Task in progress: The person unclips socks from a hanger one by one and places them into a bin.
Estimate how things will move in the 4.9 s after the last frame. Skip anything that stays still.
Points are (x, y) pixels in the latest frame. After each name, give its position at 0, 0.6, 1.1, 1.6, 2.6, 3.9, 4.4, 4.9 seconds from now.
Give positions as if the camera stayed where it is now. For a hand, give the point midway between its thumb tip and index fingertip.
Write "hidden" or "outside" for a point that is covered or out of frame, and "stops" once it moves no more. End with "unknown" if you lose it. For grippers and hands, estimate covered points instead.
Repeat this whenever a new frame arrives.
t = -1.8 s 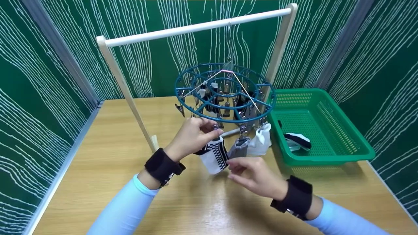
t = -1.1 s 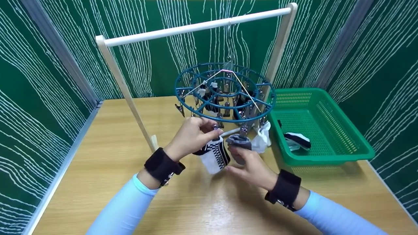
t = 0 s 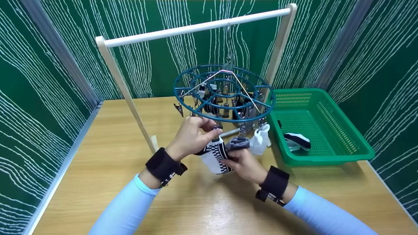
black and white checkered sock: (216, 156) (217, 172) (230, 181) (241, 175) (295, 129) (304, 115) (292, 130) (290, 132)
right hand: (230, 163) (233, 167) (240, 164) (250, 155) (305, 109) (320, 106) (311, 127) (306, 134)

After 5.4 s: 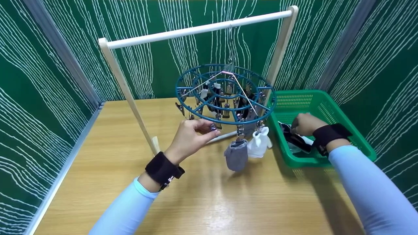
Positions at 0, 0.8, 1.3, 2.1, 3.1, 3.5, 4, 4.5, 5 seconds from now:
left hand: (226, 130) (222, 129) (226, 127) (220, 115) (204, 112) (204, 109) (221, 131) (226, 131) (226, 132)
right hand: (300, 131) (289, 102) (282, 101) (281, 104) (272, 114) stops

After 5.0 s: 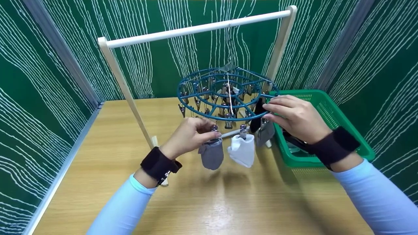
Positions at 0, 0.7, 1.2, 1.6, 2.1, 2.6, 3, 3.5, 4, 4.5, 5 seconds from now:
gray sock: (212, 154) (212, 154) (212, 154) (212, 154) (212, 154) (212, 154) (212, 153) (214, 154) (215, 155) (214, 174) (228, 172)
right hand: (273, 111) (274, 115) (269, 141) (247, 166) (230, 165) (227, 150) (220, 153) (227, 161) (228, 160) (229, 166) (236, 161)

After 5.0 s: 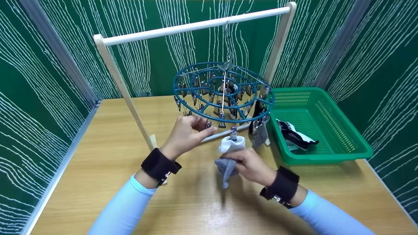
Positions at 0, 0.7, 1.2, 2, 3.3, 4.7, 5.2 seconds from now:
gray sock: (226, 170) (258, 155) (287, 127) (296, 102) (287, 123) (297, 131) (297, 131)
left hand: (221, 129) (219, 127) (219, 127) (218, 127) (217, 128) (209, 125) (216, 116)
right hand: (235, 159) (265, 142) (296, 116) (309, 93) (301, 127) (283, 102) (278, 104)

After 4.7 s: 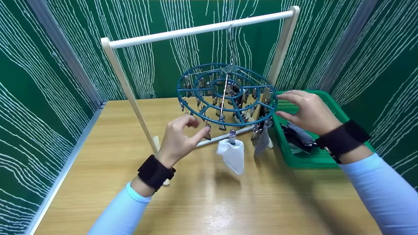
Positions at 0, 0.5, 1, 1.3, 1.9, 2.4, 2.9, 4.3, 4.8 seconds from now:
white sock: (232, 155) (232, 155) (232, 155) (232, 155) (232, 155) (232, 155) (232, 155) (232, 155) (222, 155)
left hand: (212, 127) (219, 118) (210, 113) (212, 120) (231, 130) stops
right hand: (285, 105) (280, 107) (277, 106) (276, 108) (275, 107) (275, 109) (275, 114) (241, 157) (230, 154)

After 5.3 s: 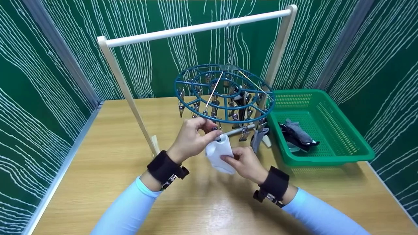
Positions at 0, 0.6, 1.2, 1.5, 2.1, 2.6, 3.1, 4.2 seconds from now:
white sock: (220, 155) (224, 163) (244, 164) (258, 157) (287, 132) (300, 112) (310, 114) hidden
right hand: (230, 155) (237, 159) (253, 153) (267, 145) (299, 119) (314, 102) (323, 103) unknown

